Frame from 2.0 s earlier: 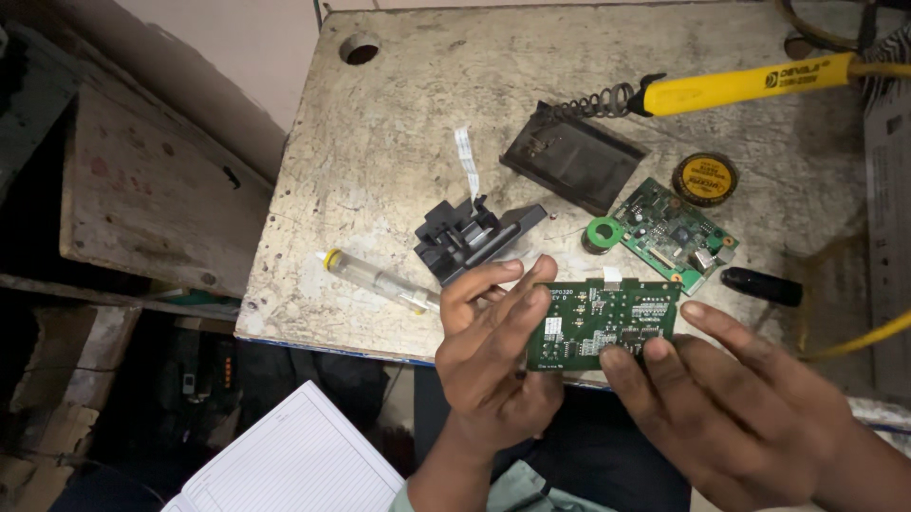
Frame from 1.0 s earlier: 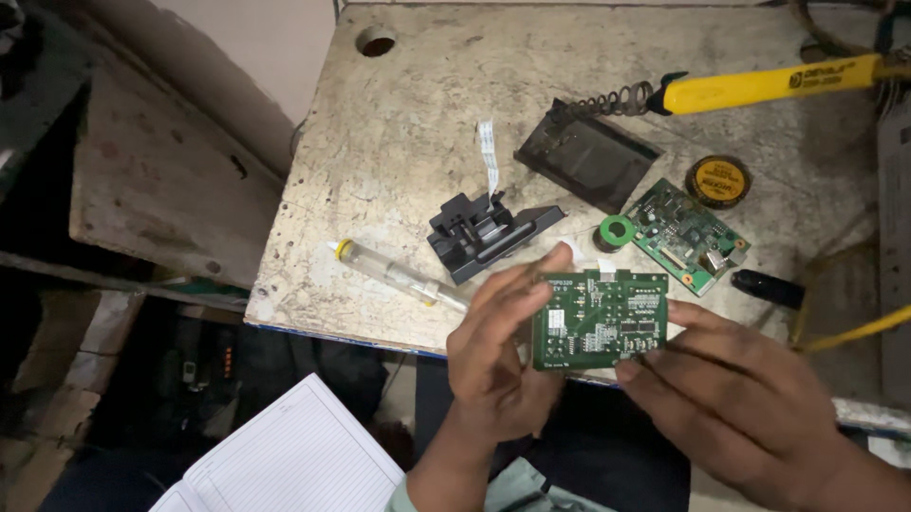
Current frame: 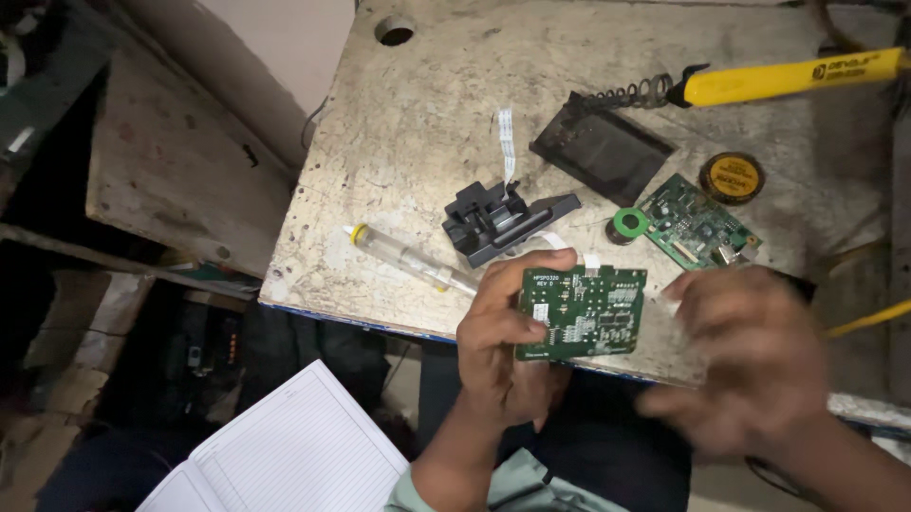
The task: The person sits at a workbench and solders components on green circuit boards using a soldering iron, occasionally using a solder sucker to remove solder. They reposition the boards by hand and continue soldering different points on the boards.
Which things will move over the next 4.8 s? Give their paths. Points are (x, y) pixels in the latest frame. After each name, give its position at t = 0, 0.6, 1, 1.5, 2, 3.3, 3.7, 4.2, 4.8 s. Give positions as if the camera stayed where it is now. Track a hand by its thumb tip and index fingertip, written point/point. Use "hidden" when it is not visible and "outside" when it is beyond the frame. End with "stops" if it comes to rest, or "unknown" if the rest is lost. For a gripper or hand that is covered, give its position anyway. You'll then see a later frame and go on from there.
green circuit board with white ribbon cable: (582, 313) (577, 318) (583, 315) (573, 300) (570, 297) (597, 305) (598, 304) (571, 319) (571, 319)
yellow soldering iron: (709, 88) (707, 56) (704, 48) (876, 81) (843, 249) (806, 510) (798, 510) outside outside
left hand: (545, 332)/(530, 317) (533, 312)/(525, 251) (531, 324)/(515, 245) (525, 315)/(519, 236) (536, 302)/(477, 240) (574, 347)/(531, 302) (579, 341)/(536, 305) (535, 337)/(531, 268) (537, 339)/(545, 256)
right hand: (618, 376)/(679, 320) (811, 115)/(841, 48) (785, 47)/(774, 53) (871, 234)/(845, 228) (773, 413)/(748, 406) (806, 498)/(751, 471) (787, 506)/(743, 467) (861, 481)/(815, 436) (909, 406)/(854, 361)

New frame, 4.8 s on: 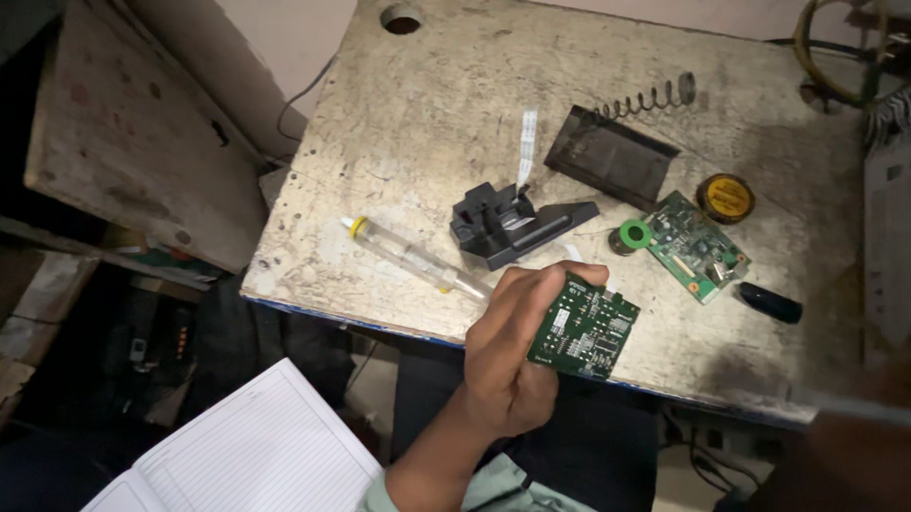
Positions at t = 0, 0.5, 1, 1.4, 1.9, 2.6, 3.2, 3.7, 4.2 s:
green circuit board with white ribbon cable: (585, 327) (596, 330) (606, 321) (606, 320) (609, 321) (599, 344) (558, 424) (464, 354) (495, 397)
yellow soldering iron: (868, 410) (885, 205) (805, 167) (775, 168) (767, 171) (742, 182) (685, 106) (740, 107) (791, 102)
black plastic housing with ribbon cable: (512, 223) (512, 223) (512, 223) (512, 223) (512, 223) (512, 223) (512, 223) (512, 223) (514, 249)
left hand: (548, 346)/(561, 263) (561, 349)/(566, 259) (575, 341)/(599, 267) (576, 342)/(609, 270) (582, 342)/(615, 276) (590, 345)/(619, 298) (508, 328)/(529, 274) (477, 365)/(448, 350) (545, 431)/(467, 352)
right hand: (860, 418)/(813, 376) outside/(851, 173) outside/(827, 127) (900, 111)/(786, 142) (873, 121)/(762, 138) (860, 118)/(767, 149) (876, 128)/(809, 133) (874, 98)/(821, 106) (863, 111)/(808, 114)

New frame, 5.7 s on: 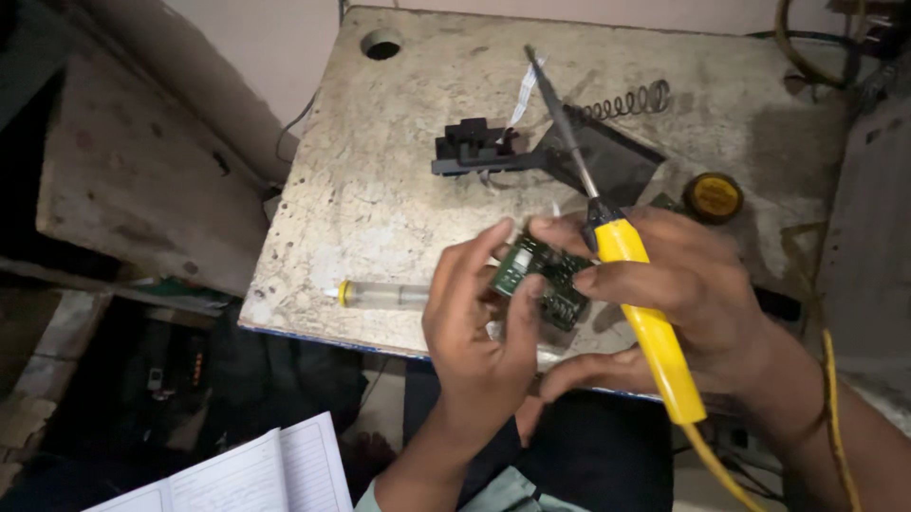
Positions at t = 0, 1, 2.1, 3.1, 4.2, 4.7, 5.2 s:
green circuit board with white ribbon cable: (544, 282) (573, 293) (553, 280) (573, 298) (559, 313) (562, 301) (587, 297)
yellow soldering iron: (613, 236) (621, 234) (840, 186) (863, 228) (796, 250) (861, 383) (868, 406)
left hand: (534, 282)/(509, 228) (555, 309)/(557, 285) (526, 312)/(522, 276) (544, 335)/(547, 292) (538, 341)/(550, 300) (548, 335)/(545, 285) (571, 324)/(567, 286)
right hand: (580, 399)/(608, 287) (568, 319)/(614, 275) (787, 309)/(859, 226) (811, 279)/(859, 208) (801, 253)/(818, 196) (880, 419)/(900, 359) outside

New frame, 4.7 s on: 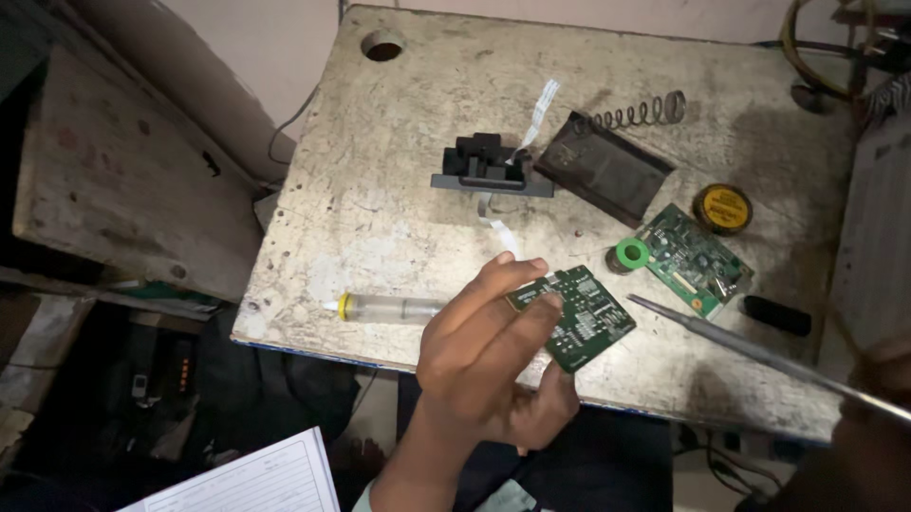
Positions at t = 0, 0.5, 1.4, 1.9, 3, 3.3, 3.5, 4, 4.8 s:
green circuit board with white ribbon cable: (574, 317) (599, 314) (545, 303) (550, 308) (546, 309) (549, 309) (552, 307) (561, 232) (589, 134)
yellow soldering iron: (875, 404) (883, 428) (785, 487) (785, 484) (807, 509) (791, 496) (781, 487) (815, 296) (835, 159)
left hand: (558, 352)/(556, 301) (581, 340)/(578, 302) (548, 348)/(544, 309) (552, 350)/(553, 308) (552, 352)/(555, 314) (554, 351)/(558, 313) (551, 349)/(560, 311) (535, 254)/(545, 221) (566, 141)/(587, 105)
right hand: (896, 441)/outside outside (782, 482)/(744, 455) (803, 478)/(745, 446) (798, 454)/(779, 432) (788, 444)/(777, 430) (788, 435)/(782, 427) (822, 333)/(825, 341) (807, 179)/(846, 162)

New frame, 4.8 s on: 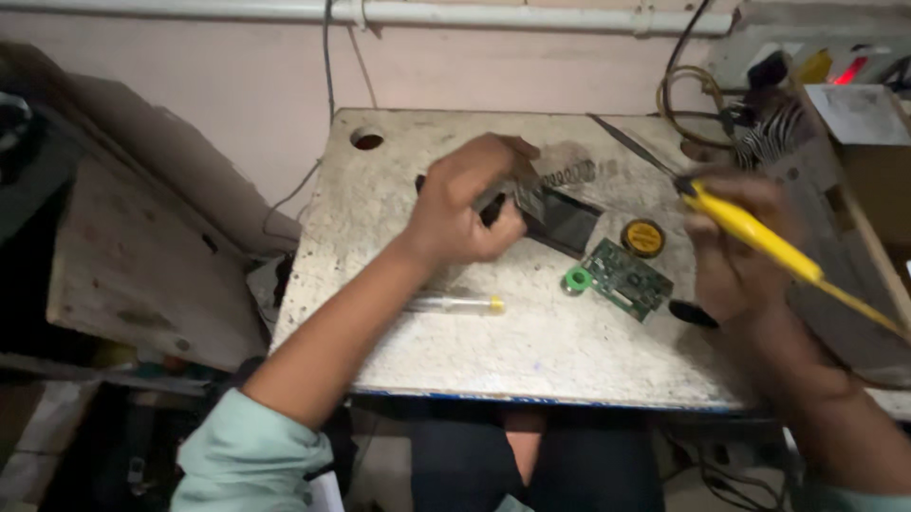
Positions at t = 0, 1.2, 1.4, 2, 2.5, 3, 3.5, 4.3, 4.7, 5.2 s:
green circuit board with white ribbon cable: (527, 196) (559, 243) (556, 250) (554, 255) (544, 234) (544, 215) (544, 220) (541, 229) stops
yellow soldering iron: (700, 198) (741, 168) (745, 161) (766, 219) (729, 210) (638, 251) (663, 183) (656, 171) stops
left hand: (511, 203)/(522, 177) (543, 269)/(552, 238) (542, 273)/(551, 242) (529, 277)/(540, 248) (523, 250)/(533, 219) (512, 231)/(523, 195) (518, 238)/(528, 209) (527, 240)/(540, 215) stops
right hand: (688, 212)/(706, 199) (792, 166)/(735, 164) (807, 155)/(738, 154) (801, 217)/(750, 210) (755, 205)/(720, 200) (648, 255)/(633, 249) (672, 164)/(673, 167) (653, 159)/(658, 168) (648, 161)/(656, 171) (658, 151)/(665, 168)

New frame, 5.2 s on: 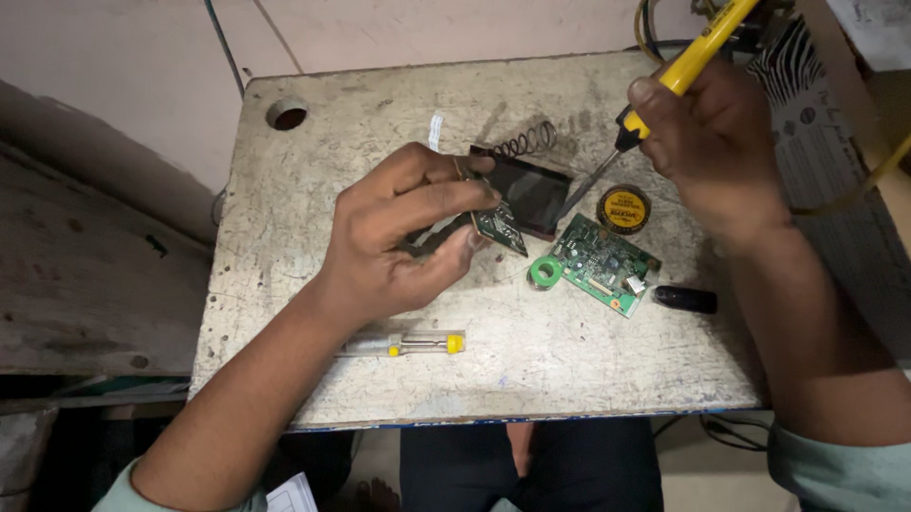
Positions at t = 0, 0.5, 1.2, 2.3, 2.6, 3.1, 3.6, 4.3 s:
green circuit board with white ribbon cable: (494, 218) (493, 212) (491, 210) (485, 210) (499, 228) (496, 227) (502, 229) (495, 237)
yellow soldering iron: (641, 121) (641, 117) (654, 200) (746, 213) (830, 148) (729, 170) (710, 161) (695, 169)
left hand: (476, 230)/(488, 197) (478, 226)/(484, 189) (470, 223)/(479, 189) (466, 219)/(471, 183) (478, 247)/(491, 208) (460, 252)/(474, 216) (463, 261)/(478, 230) (456, 263)/(478, 247)
right hand: (641, 93)/(650, 114) (626, 119)/(636, 118) (642, 213)/(651, 191) (752, 278)/(745, 245) (896, 150)/(832, 141) (798, 141)/(744, 160) (775, 134)/(727, 151) (759, 145)/(713, 161)

